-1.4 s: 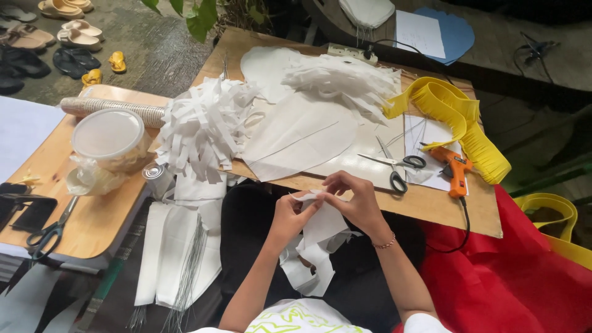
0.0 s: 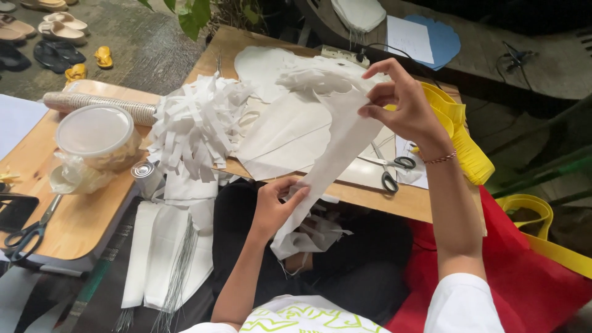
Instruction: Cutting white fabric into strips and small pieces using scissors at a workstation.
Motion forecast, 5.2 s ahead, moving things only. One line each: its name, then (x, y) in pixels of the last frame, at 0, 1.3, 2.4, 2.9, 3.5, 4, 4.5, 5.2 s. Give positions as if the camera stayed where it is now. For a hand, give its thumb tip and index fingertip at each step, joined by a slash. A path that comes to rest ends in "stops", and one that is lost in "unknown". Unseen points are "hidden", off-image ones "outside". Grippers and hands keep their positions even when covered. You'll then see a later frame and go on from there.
white fabric strip: (331, 157) (277, 134) (276, 136) (276, 137) (280, 132) (282, 127) (281, 125) (296, 131)
left hand: (310, 190)/(308, 186) (230, 152)/(220, 148) (237, 159)/(225, 155) (240, 160)/(223, 157) (238, 158)/(222, 154) (238, 154)/(221, 154) (234, 152)/(230, 148) (237, 164)/(233, 161)
right hand: (358, 113)/(366, 81) (320, 110)/(328, 100) (323, 110)/(325, 106) (323, 108)/(325, 106) (323, 106)/(323, 103) (324, 104)/(321, 99) (336, 83)/(339, 78) (352, 88)/(366, 75)

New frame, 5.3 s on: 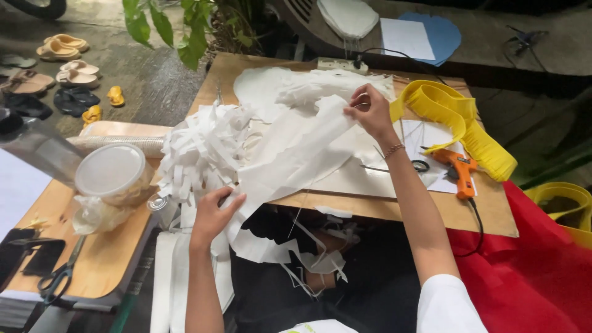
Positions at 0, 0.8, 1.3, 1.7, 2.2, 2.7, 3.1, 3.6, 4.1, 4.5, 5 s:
white fabric strip: (291, 157) (282, 158) (284, 158) (283, 156) (284, 157) (338, 197) (357, 249) (351, 265) (356, 266) (343, 257) (340, 239)
left hand: (247, 195)/(239, 196) (245, 190)/(227, 194) (247, 189)/(229, 192) (246, 191)/(229, 192) (243, 196)/(235, 193) (293, 266)/(290, 260) (308, 288)/(309, 282) (363, 243)/(346, 252) (356, 251)/(344, 206) (362, 227)/(360, 216) (350, 219)/(348, 195)
right hand: (342, 110)/(353, 95) (323, 123)/(328, 111) (324, 121)/(329, 113) (323, 119)/(327, 111) (325, 117)/(328, 108) (382, 118)/(393, 108) (426, 206)/(427, 203) (387, 272)/(385, 260) (378, 242)/(381, 243) (363, 231)/(379, 202) (364, 206)/(363, 202)

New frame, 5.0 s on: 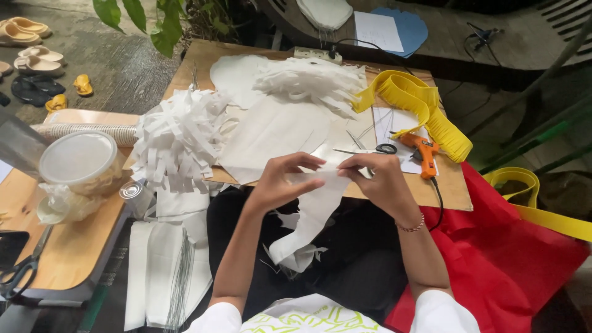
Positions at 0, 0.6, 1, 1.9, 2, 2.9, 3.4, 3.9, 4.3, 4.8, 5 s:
white fabric strip: (316, 203) (325, 190) (329, 187) (320, 180) (319, 181) (301, 176) (306, 177) (308, 183) (315, 190) (328, 189) (330, 190)
black-handled scissors: (370, 153) (370, 153) (370, 153) (370, 153) (370, 153) (370, 153) (399, 157) (383, 192) (376, 193) stops
left hand: (326, 183)/(324, 162) (308, 168)/(317, 135) (355, 182)/(337, 172) (328, 174)/(324, 163) (329, 173)/(322, 163) (304, 170)/(310, 170) (309, 175)/(303, 159) (310, 182)/(307, 165) (316, 192)/(318, 181) (332, 190)/(325, 204) (332, 193)/(322, 208)
right hand: (339, 173)/(338, 169) (363, 152)/(363, 150) (364, 147)/(365, 145) (344, 138)/(342, 137) (342, 139)/(341, 138) (376, 169)/(374, 149) (413, 184)/(385, 160) (426, 209)/(371, 205) (420, 207)/(364, 205) (425, 200)/(366, 192) (419, 207)/(367, 193)

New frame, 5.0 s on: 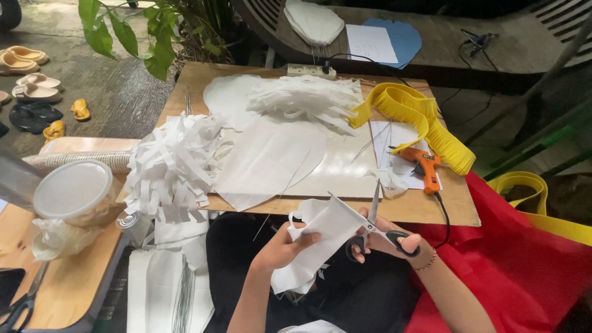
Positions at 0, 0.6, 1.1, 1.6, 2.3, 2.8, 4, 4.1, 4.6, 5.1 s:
white fabric strip: (322, 233) (317, 235) (314, 239) (315, 243) (322, 245) (326, 255) (313, 220) (285, 214) (246, 221) (332, 253)
black-handled scissors: (370, 228) (366, 233) (361, 236) (361, 241) (365, 251) (367, 246) (381, 217) (397, 218) (366, 247) (373, 229)
white fabric offcut: hidden hidden hidden hidden hidden hidden (340, 227) (331, 243) (297, 298) (297, 298)
left hand: (324, 237)/(314, 254) (318, 237)/(313, 250) (312, 242)/(308, 252) (312, 249)/(317, 252) (314, 248)/(318, 250) (317, 257)/(327, 260) (323, 238)/(313, 237) (310, 225)/(302, 233) (267, 229)/(261, 234) (326, 270)/(330, 264)
right hand: (418, 248)/(363, 228) (411, 246)/(369, 229) (400, 250)/(347, 238) (400, 252)/(340, 235) (407, 263)/(348, 264) (396, 264)/(346, 240) (354, 225)/(371, 214) (370, 227)/(388, 219) (347, 267)/(362, 232) (350, 235)/(371, 225)

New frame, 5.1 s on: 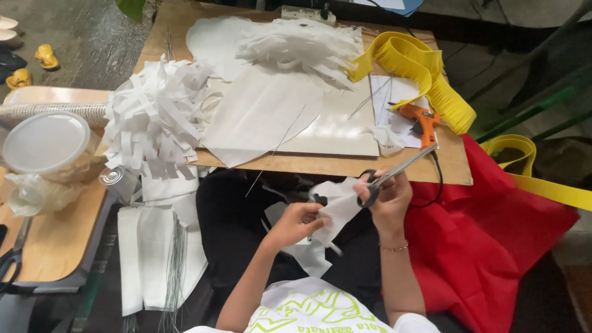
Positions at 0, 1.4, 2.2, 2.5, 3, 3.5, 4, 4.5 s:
white fabric strip: (335, 205) (345, 185) (337, 197) (333, 213) (326, 214) (319, 176) (320, 178) (322, 181)
black-handled scissors: (382, 179) (366, 210) (391, 185) (387, 192) (379, 197) (381, 171) (382, 177) (384, 179)
left hand: (328, 221)/(332, 216) (357, 206)/(347, 186) (328, 210)/(331, 195) (327, 215)/(335, 202) (312, 214)/(319, 204) (306, 181)/(291, 151) (288, 175)/(277, 151) (292, 173)/(277, 156)
right hand: (355, 187)/(377, 177) (352, 224)/(364, 205) (363, 203)/(383, 179) (363, 218)/(374, 187) (355, 233)/(367, 199) (345, 180)/(366, 177) (349, 182)/(369, 181) (350, 185)/(371, 185)

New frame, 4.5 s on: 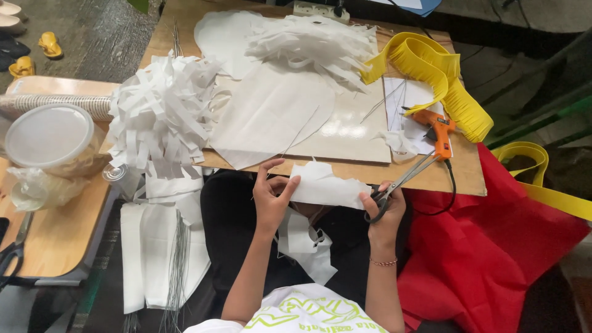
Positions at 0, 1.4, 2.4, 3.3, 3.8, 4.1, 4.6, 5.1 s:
white fabric strip: (328, 188) (335, 182) (362, 195) (359, 207) (355, 206) (358, 203) (355, 186) (349, 178)
black-handled scissors: (392, 188) (398, 201) (375, 231) (368, 246) (404, 196) (408, 196) (345, 233) (345, 223)
left hand: (298, 179)/(283, 161) (317, 180)/(321, 172) (368, 176)/(369, 170) (360, 177)/(367, 171) (355, 189)/(364, 186) (346, 184)/(356, 187) (347, 162)/(351, 156) (342, 156)/(344, 149)
right hand: (357, 192)/(378, 193) (367, 193)/(385, 201) (366, 219)/(369, 225) (352, 242)/(361, 240) (371, 221)/(390, 197) (371, 209)/(392, 203) (339, 218)/(341, 226) (353, 205)/(348, 214)

